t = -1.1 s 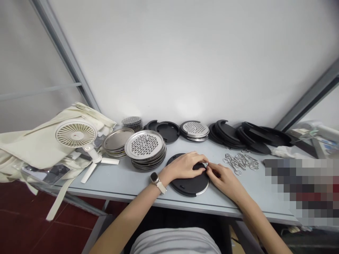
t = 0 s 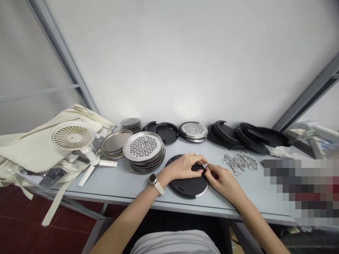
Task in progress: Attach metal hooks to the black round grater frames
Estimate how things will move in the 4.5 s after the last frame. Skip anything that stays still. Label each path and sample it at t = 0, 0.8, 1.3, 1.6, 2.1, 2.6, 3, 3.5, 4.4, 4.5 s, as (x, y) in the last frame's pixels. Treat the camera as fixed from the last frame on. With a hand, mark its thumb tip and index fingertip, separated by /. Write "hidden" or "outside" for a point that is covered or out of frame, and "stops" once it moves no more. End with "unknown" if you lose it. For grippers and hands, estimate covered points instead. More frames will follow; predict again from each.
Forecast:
left hand: (202, 171)/(209, 166) (201, 171)/(208, 166) (201, 171)/(209, 166) (201, 171)/(208, 165) (202, 171)/(208, 166) (201, 171)/(208, 166) (201, 171)/(208, 167) (203, 170)/(201, 163) (203, 171)/(202, 167) (203, 171)/(202, 167)
right hand: (205, 170)/(210, 178) (205, 170)/(210, 178) (205, 169)/(205, 175) (206, 168)/(204, 173) (206, 168)/(203, 173) (205, 170)/(206, 177) (205, 170)/(207, 176) (206, 168)/(205, 174) (205, 169)/(209, 177) (205, 169)/(208, 177)

